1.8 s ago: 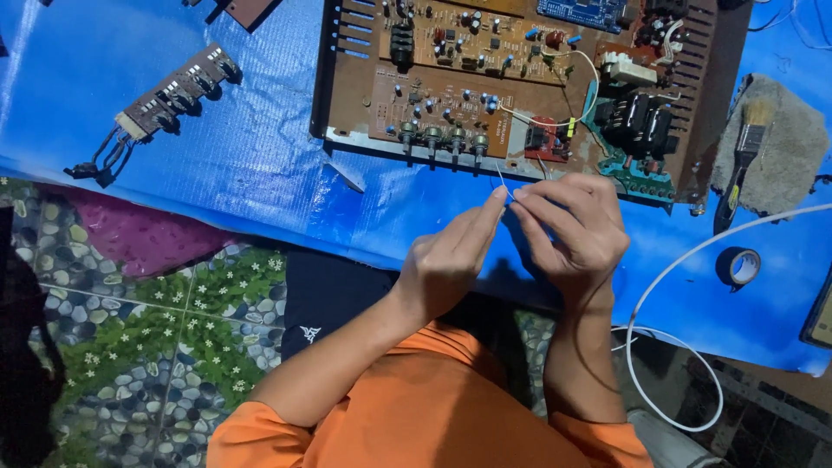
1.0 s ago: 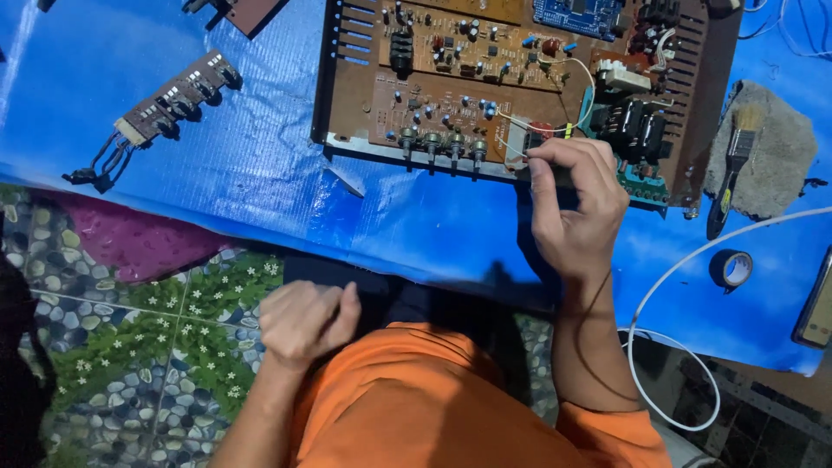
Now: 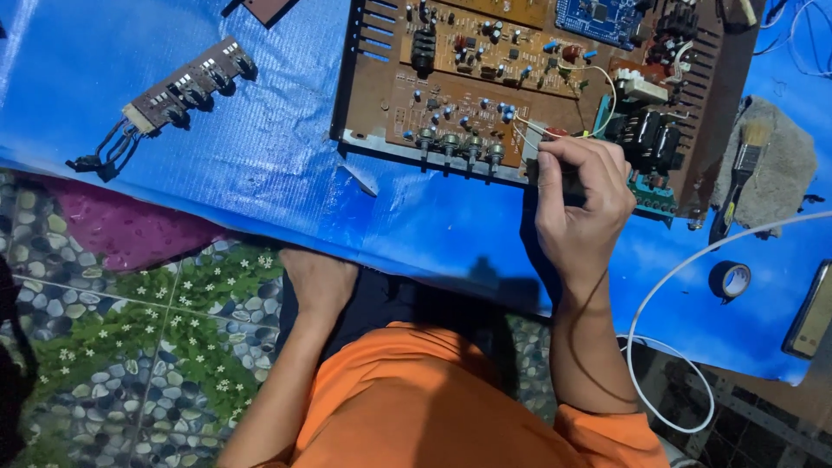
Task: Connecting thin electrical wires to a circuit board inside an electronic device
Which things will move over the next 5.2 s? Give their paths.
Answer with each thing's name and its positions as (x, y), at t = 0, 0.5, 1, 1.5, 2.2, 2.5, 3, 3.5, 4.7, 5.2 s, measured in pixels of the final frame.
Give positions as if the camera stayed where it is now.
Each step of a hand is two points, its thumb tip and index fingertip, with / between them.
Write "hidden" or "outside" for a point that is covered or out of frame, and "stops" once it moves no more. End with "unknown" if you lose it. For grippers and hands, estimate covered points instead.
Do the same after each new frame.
short thin white wire: (530, 144) (525, 156) (523, 151) (521, 155) (600, 185) (590, 207) (578, 207) (581, 225) (480, 275) (527, 166)
left hand: (325, 240)/(321, 232) (333, 233)/(328, 227) (338, 235)/(332, 230) (342, 238)/(335, 232) (342, 243)/(334, 239) (342, 261)/(314, 247) (465, 290)/(456, 246) (503, 260)/(508, 236) (455, 261)/(481, 244) (386, 224)/(390, 221)
right hand: (544, 149)/(540, 146) (547, 158)/(538, 156) (544, 153)/(535, 151) (542, 155)/(534, 154) (636, 161)/(634, 149) (627, 184)/(635, 169) (571, 219)/(590, 171) (583, 237)/(589, 200) (499, 271)/(491, 272) (537, 178)/(535, 167)

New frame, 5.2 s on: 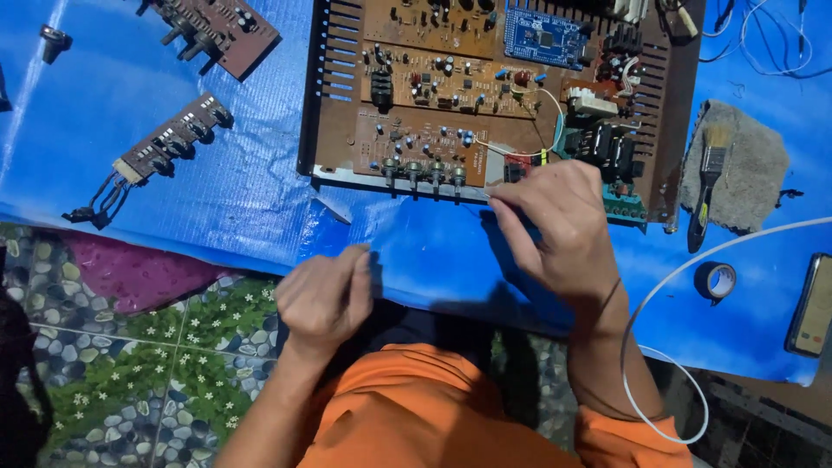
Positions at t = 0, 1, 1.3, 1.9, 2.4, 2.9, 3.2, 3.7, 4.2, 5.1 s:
short thin white wire: (484, 190) hidden hidden (482, 165) (470, 158) (469, 149) (467, 153) (464, 155) (465, 160) hidden
left hand: (361, 251)/(366, 248) (300, 193)/(310, 201) (294, 202)/(306, 208) (297, 190)/(252, 142) (310, 162)/(289, 122) (333, 194)/(352, 160) (345, 197)/(360, 153) (341, 201)/(357, 154) (343, 202)/(361, 156) (346, 204)/(361, 160)
right hand: (494, 200)/(490, 190) (487, 161)/(486, 148) (482, 176)/(485, 161) (487, 172)/(490, 172) (484, 173)/(477, 158) (486, 170)/(476, 157) (479, 172)/(473, 161) (462, 162)/(472, 155) (464, 161)/(471, 153) (461, 163)/(466, 163)

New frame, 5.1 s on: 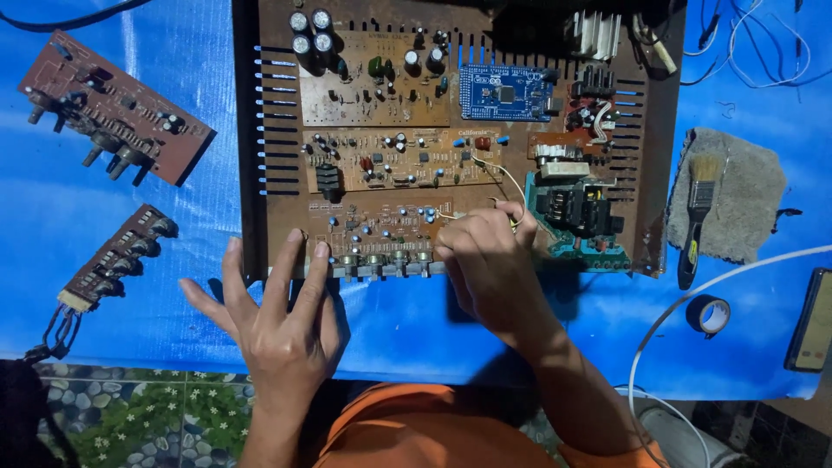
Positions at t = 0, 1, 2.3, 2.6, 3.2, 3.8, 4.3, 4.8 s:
short thin white wire: hidden (420, 354) (410, 366) (422, 321) (443, 243) stops
left hand: (320, 294)/(327, 251) (423, 377)/(425, 360) (399, 375)/(405, 367) (324, 346)/(337, 337) (354, 295)/(306, 257) (374, 289)/(317, 235) unknown
right hand: (436, 245)/(441, 245) (429, 372)/(436, 362) (425, 366)/(423, 366) (469, 355)/(469, 344) (449, 246)/(453, 243) stops

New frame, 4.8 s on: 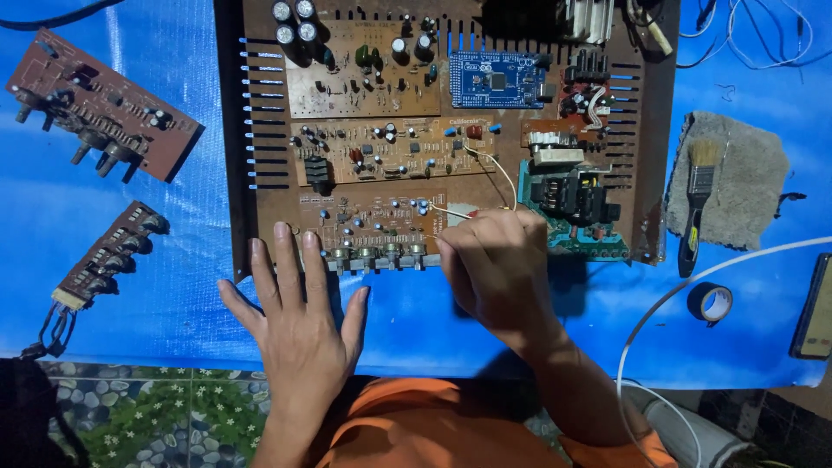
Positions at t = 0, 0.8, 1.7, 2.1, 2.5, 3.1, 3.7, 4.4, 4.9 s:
short thin white wire: (434, 237) (427, 237) hidden hidden hidden (427, 243) (431, 246) (432, 239) (420, 287)
left hand: (365, 289)/(308, 235) (366, 289)/(307, 235) (367, 290)/(309, 235) (368, 289)/(309, 234) (368, 290)/(311, 235) (369, 288)/(309, 233) (369, 287)/(312, 233) (368, 287)/(312, 232) (359, 330)/(312, 311)
right hand: (443, 239)/(442, 240) (434, 241)/(437, 239) (434, 242)/(434, 240) (432, 243)/(430, 239) (433, 244)/(431, 239) (426, 250)/(432, 250) (434, 256)/(434, 248) (438, 242)/(437, 243) (448, 267)/(449, 280)

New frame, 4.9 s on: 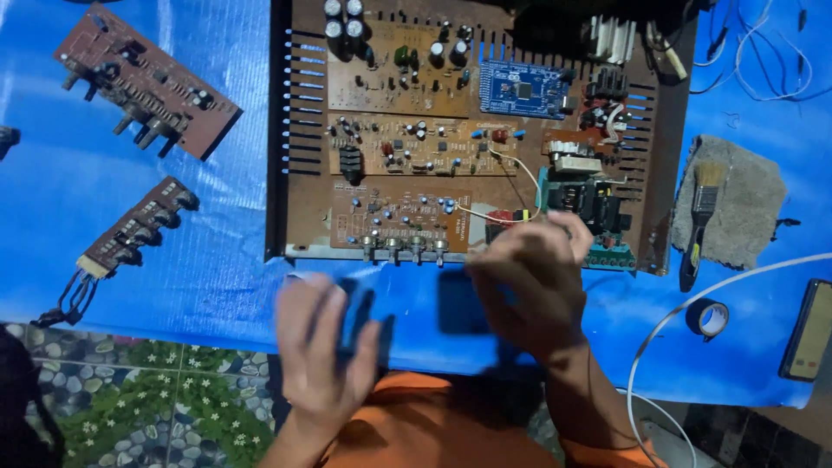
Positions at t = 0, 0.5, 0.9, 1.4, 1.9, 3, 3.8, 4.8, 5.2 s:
short thin white wire: (441, 278) (427, 329) (425, 335) (430, 347) (421, 355) (444, 329) (432, 327) (427, 311) (424, 302)
left hand: (379, 316)/(340, 292) (420, 338)/(419, 321) (424, 349)/(416, 336) (428, 363)/(427, 339) (439, 368)/(410, 348) (379, 330)/(392, 322) (422, 345)/(430, 323) (403, 316)/(409, 294) (410, 306)/(422, 288)
right hand: (470, 260)/(471, 272) (431, 329)/(429, 332) (429, 334)/(432, 332) (434, 342)/(431, 339) (432, 347)/(429, 342) (452, 327)/(459, 324) (442, 330)/(444, 325) (439, 315)/(438, 316) (434, 318)/(433, 312)

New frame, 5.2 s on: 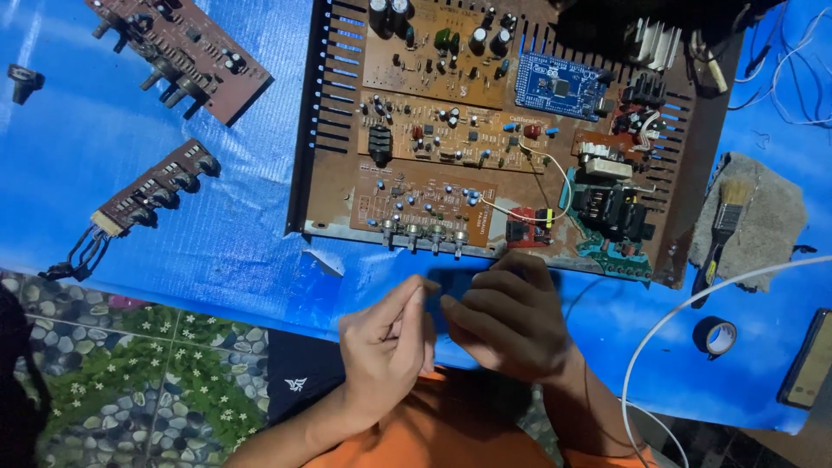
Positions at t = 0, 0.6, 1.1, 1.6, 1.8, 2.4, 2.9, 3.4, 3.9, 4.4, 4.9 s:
short thin white wire: (438, 295) (446, 289) (482, 259) (487, 222) (482, 223) (475, 221) (476, 218) (481, 216) (477, 216) (481, 216) hidden
left hand: (424, 297)/(438, 281) (413, 292)/(441, 282) (422, 306)/(423, 272) (419, 274)/(424, 241) (416, 272)/(423, 240) (411, 254)/(438, 209) (431, 230)/(454, 191) (455, 233)/(473, 207) (440, 225)/(456, 222) (462, 226)/(457, 243) (462, 214)/(459, 226)
right hand: (446, 312)/(447, 305) (455, 301)/(466, 296) (489, 256)/(499, 262) (499, 231)/(501, 221) (495, 231)/(496, 224) (493, 229)/(491, 220) (490, 225)/(492, 217) (487, 220)/(487, 218) stops

